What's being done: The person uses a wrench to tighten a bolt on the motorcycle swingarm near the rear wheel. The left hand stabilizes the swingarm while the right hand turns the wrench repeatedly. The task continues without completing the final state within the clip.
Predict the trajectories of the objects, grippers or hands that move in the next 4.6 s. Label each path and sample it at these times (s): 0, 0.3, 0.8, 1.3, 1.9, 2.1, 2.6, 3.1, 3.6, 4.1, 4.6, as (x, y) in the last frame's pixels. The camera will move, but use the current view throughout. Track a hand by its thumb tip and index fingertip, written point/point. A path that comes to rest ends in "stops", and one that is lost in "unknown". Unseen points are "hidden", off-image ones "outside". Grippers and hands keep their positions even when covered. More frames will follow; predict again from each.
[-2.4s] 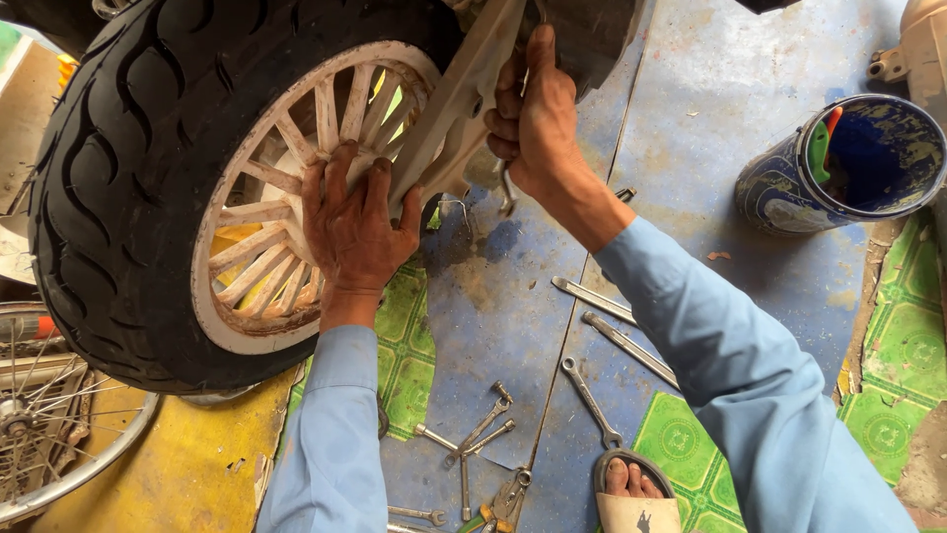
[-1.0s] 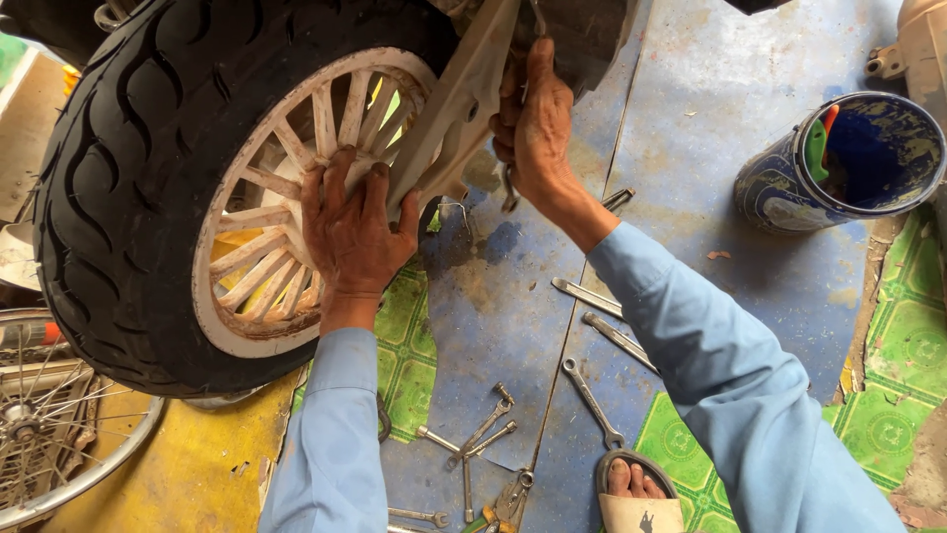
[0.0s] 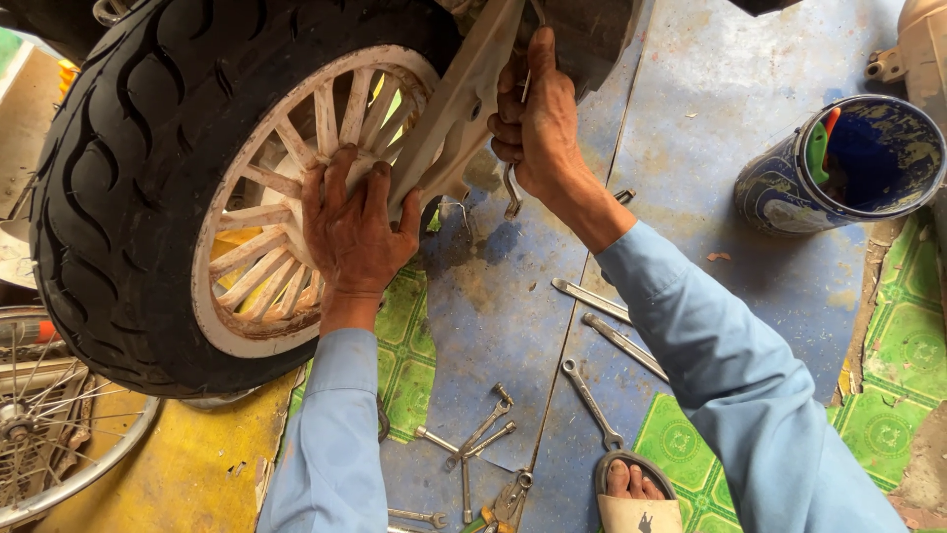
long silver offset ring wrench: (524, 104) (523, 88) (521, 105) (507, 113) (502, 192) (537, 186) (538, 169) (544, 170) (539, 167) (531, 160) (527, 156)
right hand: (548, 38)/(512, 93) (535, 95)/(498, 161) (488, 108)/(510, 162) (468, 102)/(502, 152) (494, 208)/(479, 227) (528, 196)/(512, 216) (531, 162)/(513, 189) (533, 158)/(530, 173) (532, 159)/(523, 175) (530, 150)/(506, 190) (529, 151)/(515, 198)

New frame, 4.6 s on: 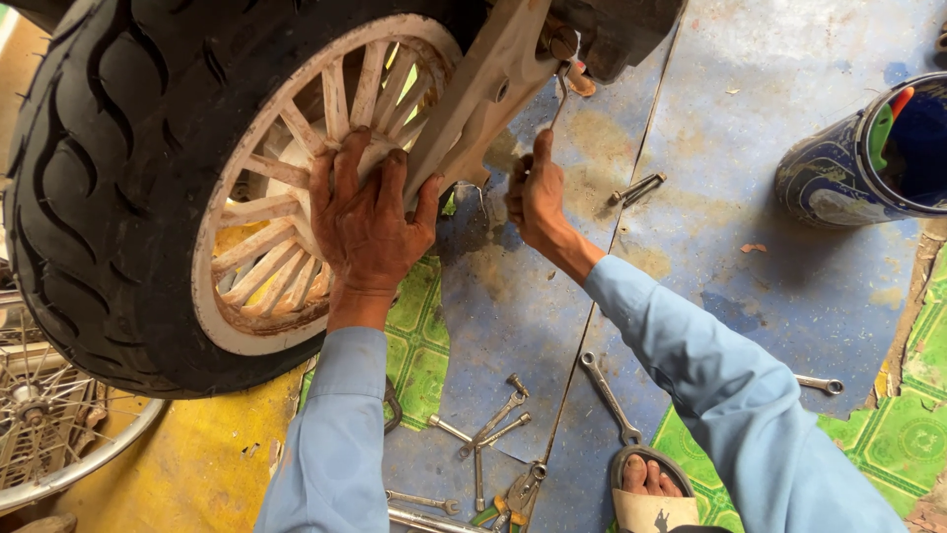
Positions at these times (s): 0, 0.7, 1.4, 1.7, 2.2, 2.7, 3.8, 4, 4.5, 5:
long silver offset ring wrench: (547, 135) (534, 117) (556, 137) (552, 141) (546, 136) (541, 123) (551, 142) (552, 143) (550, 140) (551, 133)
right hand: (550, 129)/(533, 180) (530, 90)/(537, 120) (554, 129)/(532, 173) (550, 132)/(531, 180) (548, 129)/(529, 180) (542, 103)/(531, 130) (550, 136)/(527, 178) stops

